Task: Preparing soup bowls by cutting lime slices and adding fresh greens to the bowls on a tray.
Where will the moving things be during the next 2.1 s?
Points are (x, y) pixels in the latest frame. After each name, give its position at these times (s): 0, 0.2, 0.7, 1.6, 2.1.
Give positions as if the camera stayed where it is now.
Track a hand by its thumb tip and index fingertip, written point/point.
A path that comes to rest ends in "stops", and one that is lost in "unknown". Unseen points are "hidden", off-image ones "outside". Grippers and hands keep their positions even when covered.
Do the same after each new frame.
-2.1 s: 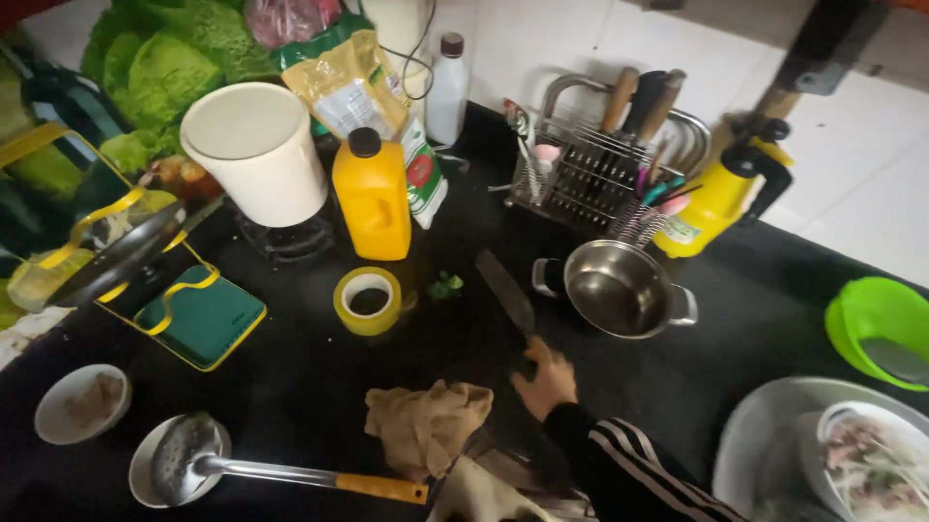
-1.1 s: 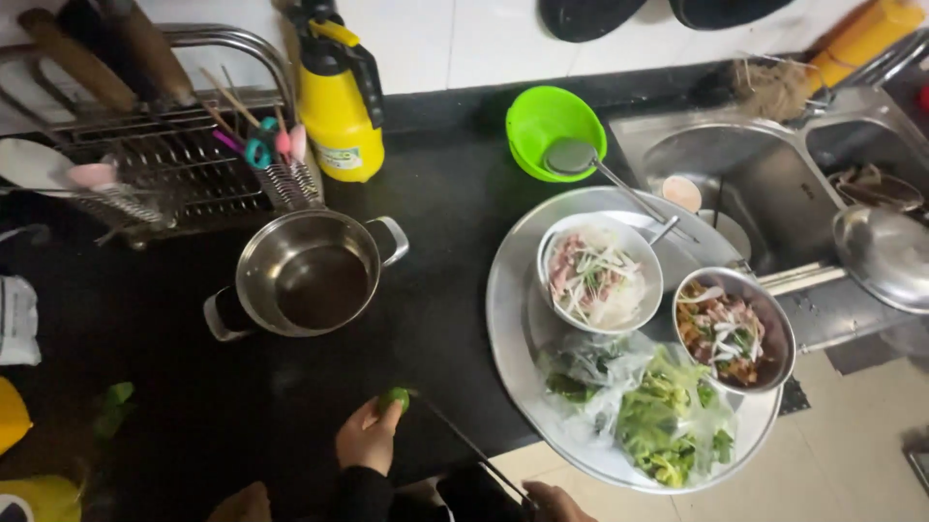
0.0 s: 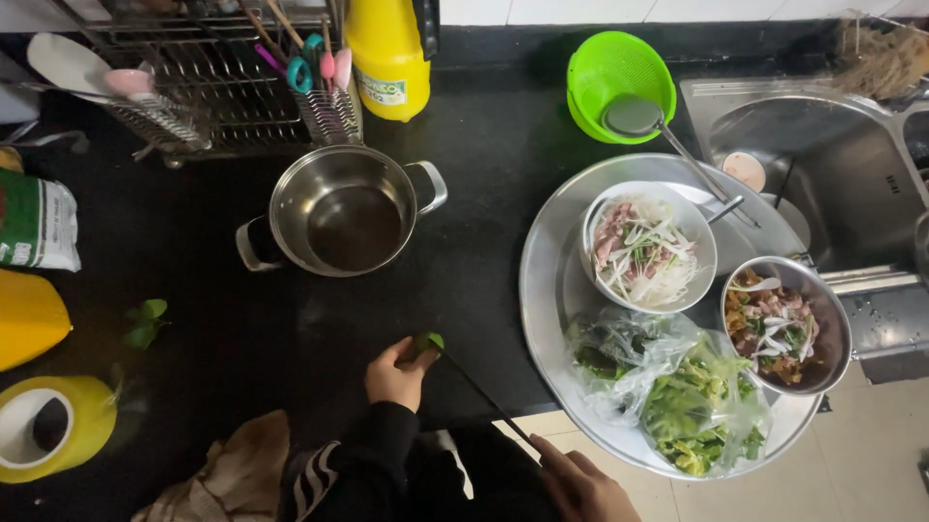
kitchen knife with wooden handle: (491, 403) (490, 402) (482, 395) (462, 381) (494, 400)
green lime (later a half): (431, 342) (431, 343) (427, 342) (434, 348) (411, 355)
left hand: (436, 355)/(416, 343) (436, 356)/(417, 344) (429, 354)/(413, 344) (428, 362)/(415, 351) (409, 369)/(394, 352)
right hand: (545, 478)/(536, 436) (543, 477)/(534, 437) (532, 469)/(522, 428) (493, 435)/(484, 399) (547, 485)/(546, 440)

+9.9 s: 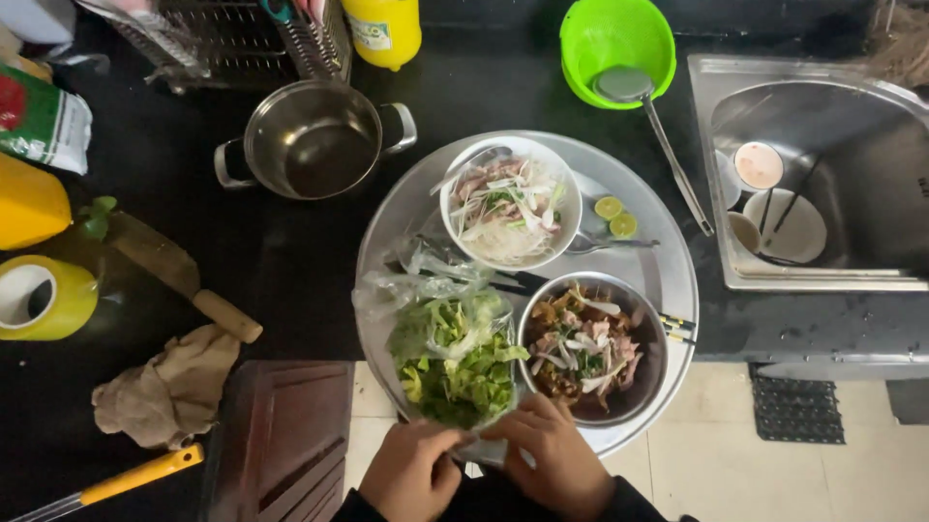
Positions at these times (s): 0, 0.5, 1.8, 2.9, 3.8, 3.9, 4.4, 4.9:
plastic bag of chopped lettuce: (453, 362) (466, 366) (470, 372) (467, 370) (465, 376) (457, 372) (460, 375) (467, 373)
left hand: (449, 456)/(474, 439) (427, 316)/(447, 300) (433, 353)/(457, 310) (435, 335)/(465, 312) (430, 336)/(460, 315) (429, 333)/(458, 316) (432, 340)/(460, 319) (428, 319)/(453, 305)
right hand: (515, 445)/(481, 437) (537, 456)/(515, 442) (527, 365)/(531, 369) (610, 318)/(627, 302) (528, 407)/(531, 371) (455, 397)/(449, 368) (484, 405)/(491, 387) (420, 387)/(440, 328)

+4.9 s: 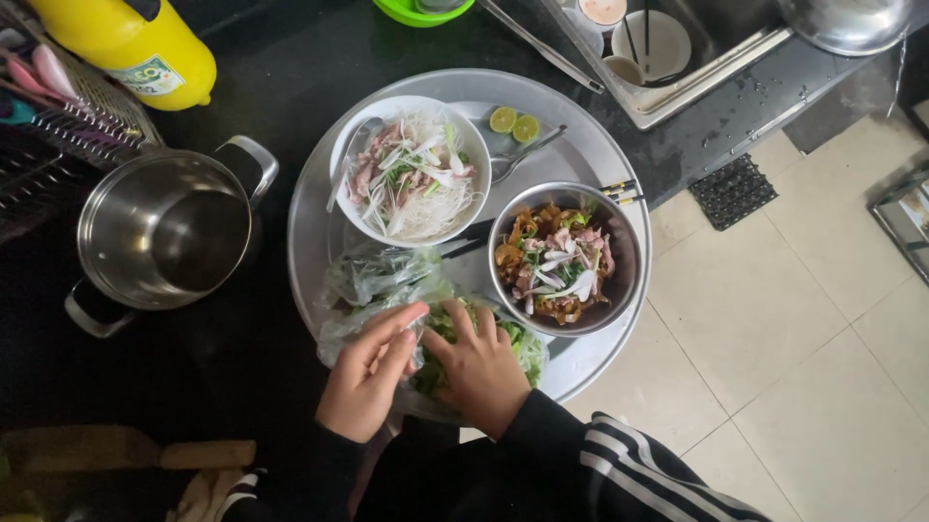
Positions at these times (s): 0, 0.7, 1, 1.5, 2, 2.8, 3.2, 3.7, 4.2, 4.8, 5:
plastic bag of chopped lettuce: (476, 355) (456, 354) (459, 347) (467, 349) (466, 360) (481, 375) (485, 364) stops
handful of chopped lettuce: hidden hidden hidden hidden (458, 354) (504, 310) (577, 259) (605, 264) (579, 228) (545, 228) (547, 229)
left hand: (410, 335)/(424, 304) (402, 366)/(419, 360) (410, 358)/(423, 311) (398, 343)/(413, 302) (401, 339)/(410, 297) (400, 341)/(402, 303) (416, 344)/(404, 301) (514, 310)/(503, 261) (534, 267)/(537, 259) (501, 298)/(511, 292) (484, 305)/(500, 296)
right hand: (440, 391)/(424, 329) (472, 380)/(465, 361) (451, 385)/(431, 340) (453, 371)/(417, 341) (492, 384)/(456, 354) (489, 344)/(490, 315) (560, 284)/(548, 224) (611, 289)/(571, 238) (580, 253)/(566, 220) (555, 255)/(531, 191) (568, 237)/(549, 207)

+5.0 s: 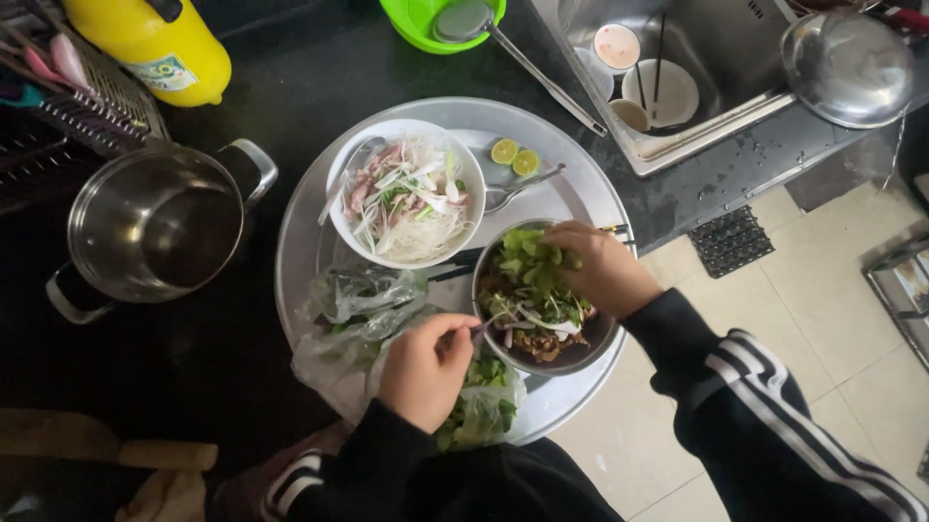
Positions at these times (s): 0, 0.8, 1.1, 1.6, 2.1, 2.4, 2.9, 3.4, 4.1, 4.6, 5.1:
handful of chopped lettuce: (534, 264) (539, 270) (539, 270) (539, 270) (539, 270) (571, 275) (551, 273) (564, 277) (537, 271) stops
left hand: (461, 334)/(478, 327) (314, 348)/(332, 336) (338, 335)/(352, 334) (337, 297)/(341, 292) (429, 323)/(454, 309) (544, 266)/(557, 254) (511, 290)/(514, 278) (545, 248)/(545, 246) (537, 282)/(537, 266) (479, 369)/(478, 352) (434, 359)/(432, 339)
right hand: (555, 274)/(539, 242) (562, 285)/(559, 287) (560, 298)/(560, 288) (589, 252)/(583, 234) (600, 307)/(600, 295) (564, 319)/(570, 313) (591, 335)/(592, 332) (615, 323)/(616, 321) (610, 345)/(608, 343) (500, 387)/(502, 369) (583, 283)/(582, 279)

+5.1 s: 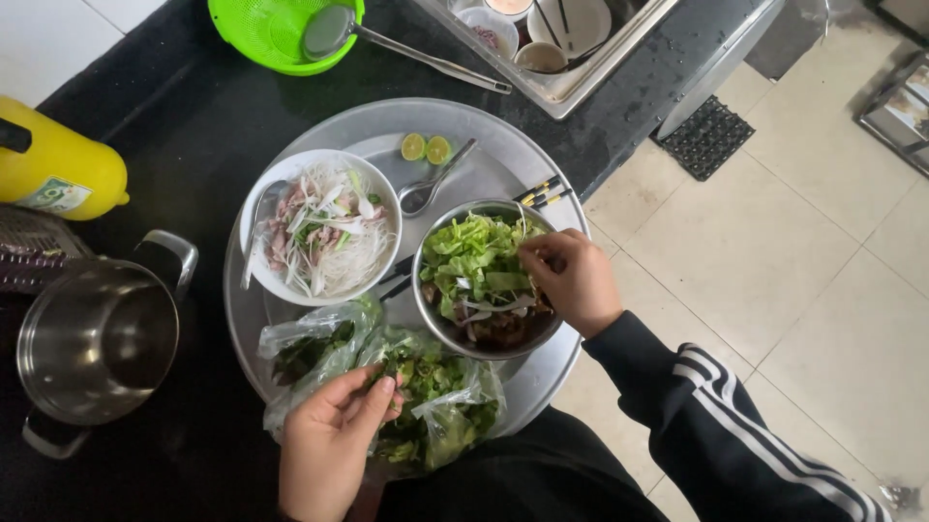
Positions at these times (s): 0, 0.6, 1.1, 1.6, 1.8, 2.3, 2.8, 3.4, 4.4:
left hand: (387, 388)/(385, 366) (402, 383)/(400, 363) (465, 399)/(472, 373) (460, 396)/(464, 365) (465, 401)/(463, 378) (435, 383)/(430, 362) (454, 386)/(454, 366) (305, 390)/(300, 369) (308, 370)/(297, 340)
right hand: (522, 257)/(522, 252) (533, 259)/(538, 226) (484, 393)/(480, 381) (476, 395)/(489, 374) (468, 400)/(479, 391) (532, 277)/(532, 271) (547, 333)/(539, 339) (465, 403)/(462, 385) (487, 428)/(516, 432)

